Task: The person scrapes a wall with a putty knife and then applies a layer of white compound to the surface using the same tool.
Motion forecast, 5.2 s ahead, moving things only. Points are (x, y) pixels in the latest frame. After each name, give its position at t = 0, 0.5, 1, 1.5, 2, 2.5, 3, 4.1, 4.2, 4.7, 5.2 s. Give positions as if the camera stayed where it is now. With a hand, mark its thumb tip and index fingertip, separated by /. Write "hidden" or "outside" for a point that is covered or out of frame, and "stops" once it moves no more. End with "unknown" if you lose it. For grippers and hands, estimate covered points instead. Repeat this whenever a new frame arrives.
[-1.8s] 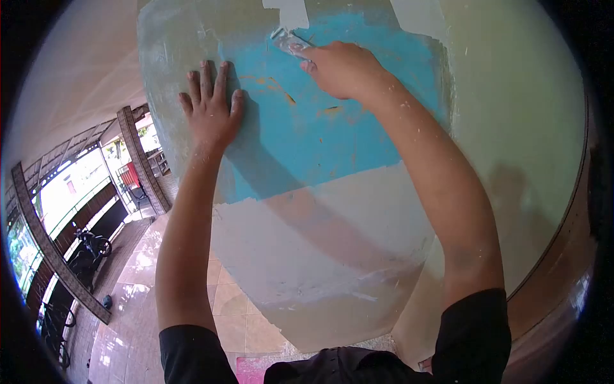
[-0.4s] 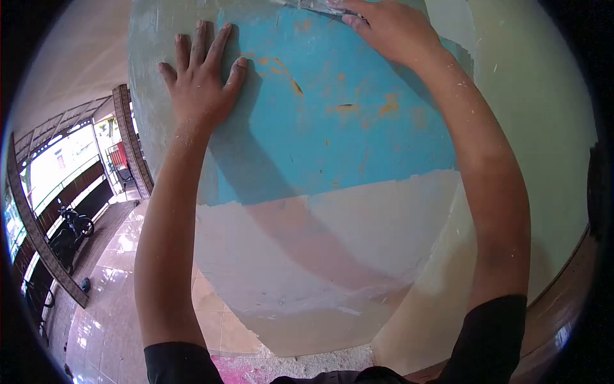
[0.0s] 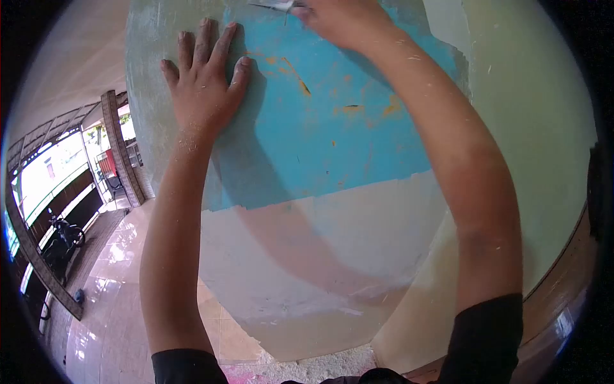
putty knife with black and red handle: (293, 8) (286, 30) (313, 89) (293, 81) (320, 53) (352, 50) (347, 30) (333, 140) (339, 156) (397, 131) (385, 84)
right hand: (300, 12)/(296, 1) (284, 39)/(284, 25) (303, 70)/(300, 85) (387, 65)/(376, 30) (414, 77)/(418, 50) unknown

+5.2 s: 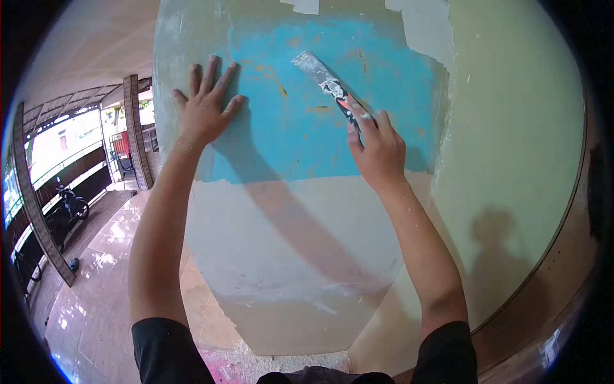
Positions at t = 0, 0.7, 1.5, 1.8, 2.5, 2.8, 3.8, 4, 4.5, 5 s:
putty knife with black and red handle: (333, 88) (315, 52) (319, 47) (326, 43) (316, 37) (312, 41) (319, 36) (321, 32) (326, 26) (331, 17)
left hand: (240, 96)/(234, 64) (225, 92)/(220, 62) unknown
right hand: (351, 128)/(349, 101) (313, 84)/(326, 67) (315, 79)/(331, 66) (328, 75)/(342, 60) (320, 64)/(331, 50) (313, 71)/(324, 56) (321, 70)/(332, 52) (323, 63)/(333, 44) (326, 54)/(338, 39) (333, 42)/(342, 30)

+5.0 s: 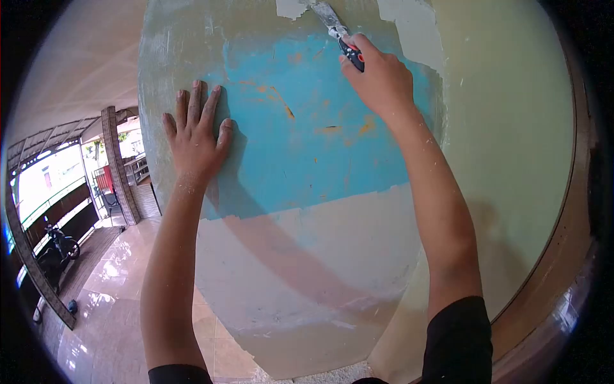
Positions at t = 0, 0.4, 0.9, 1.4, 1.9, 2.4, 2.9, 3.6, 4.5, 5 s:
putty knife with black and red handle: (339, 33) (343, 14) (350, 42) (327, 113) (332, 110) (340, 54) (345, 39) (353, 27) (363, 2) (348, 6)
left hand: (223, 121)/(216, 88) (222, 122)/(215, 89) (229, 133)/(213, 102) (350, 158)/(320, 115) (340, 137)/(315, 104) (266, 119)/(246, 83) (265, 121)/(247, 83) (236, 93)/(220, 61) (231, 92)/(218, 61) (231, 92)/(218, 61)
right hand: (343, 60)/(350, 47) (349, 37)/(352, 22) (355, 77)/(355, 55) (331, 172)/(335, 123) (343, 158)/(336, 112) (345, 81)/(346, 60) (358, 58)/(354, 42) (376, 37)/(366, 21) (380, 8)/(379, 3) (358, 12)/(363, 16)

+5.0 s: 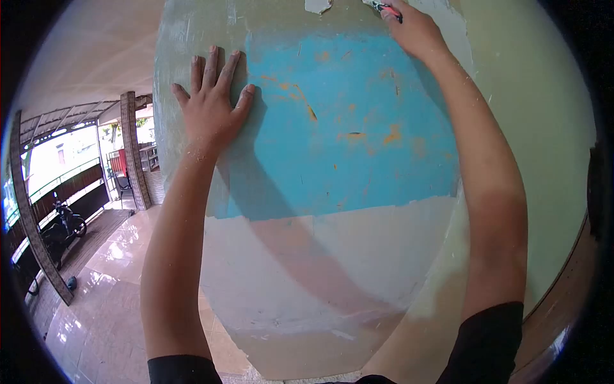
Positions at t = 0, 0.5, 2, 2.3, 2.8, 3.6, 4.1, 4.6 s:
putty knife with black and red handle: (378, 6) (340, 65) (294, 78) (292, 40) outside (314, 38) (310, 1) (310, 51)
left hand: (248, 87)/(237, 52) (248, 100)/(237, 64) (299, 123)/(283, 72) (292, 81)/(289, 35) (313, 9)/outside (319, 76)/(304, 38) (315, 20)/(295, 8) (314, 94)/(306, 45)
right hand: (389, 13)/(393, 17) (341, 92)/(353, 81) (354, 94)/(348, 72) (405, 92)/(411, 69) (407, 96)/(414, 72) unknown

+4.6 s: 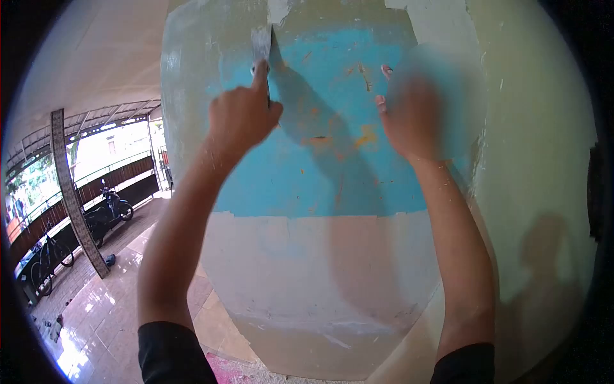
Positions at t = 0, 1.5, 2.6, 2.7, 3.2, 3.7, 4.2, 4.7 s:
putty knife with black and red handle: (261, 67) (264, 72) (270, 73) (271, 84) (269, 30) (271, 20) (275, 64) (271, 5)
left hand: (270, 107)/(258, 62) (270, 112)/(260, 69) (275, 110)/(265, 69) (277, 127)/(267, 85) (275, 61)/(266, 31) (277, 39)/(269, 14) (284, 100)/(274, 57) (277, 28)/(267, 7)

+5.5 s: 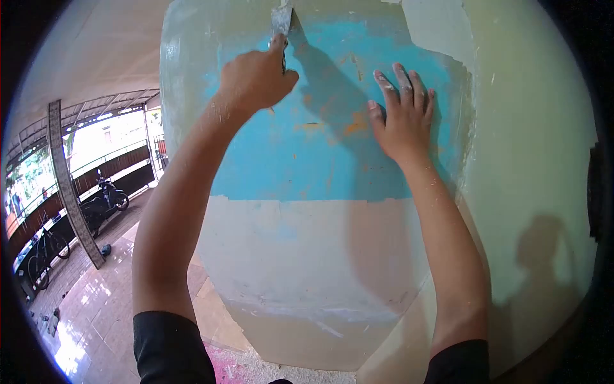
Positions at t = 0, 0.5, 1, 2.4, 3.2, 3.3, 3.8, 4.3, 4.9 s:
putty knife with black and red handle: (280, 41) (287, 1) (292, 49) (275, 194) (355, 234) (358, 232) (358, 227) (367, 228) (383, 207)
left hand: (285, 75)/(278, 42) (292, 17)/(280, 3) (299, 87)/(291, 46) (276, 236)/(265, 190) (279, 223)/(284, 190) (267, 190)/(268, 155) (258, 163)/(255, 128) unknown
right hand: (374, 104)/(380, 75) (375, 105)/(380, 74) (375, 106)/(380, 77) (368, 137)/(375, 108) (351, 249)/(346, 250) (357, 252)/(344, 250) (359, 249)/(345, 247) (359, 254)/(375, 239) (378, 246)/(393, 220)

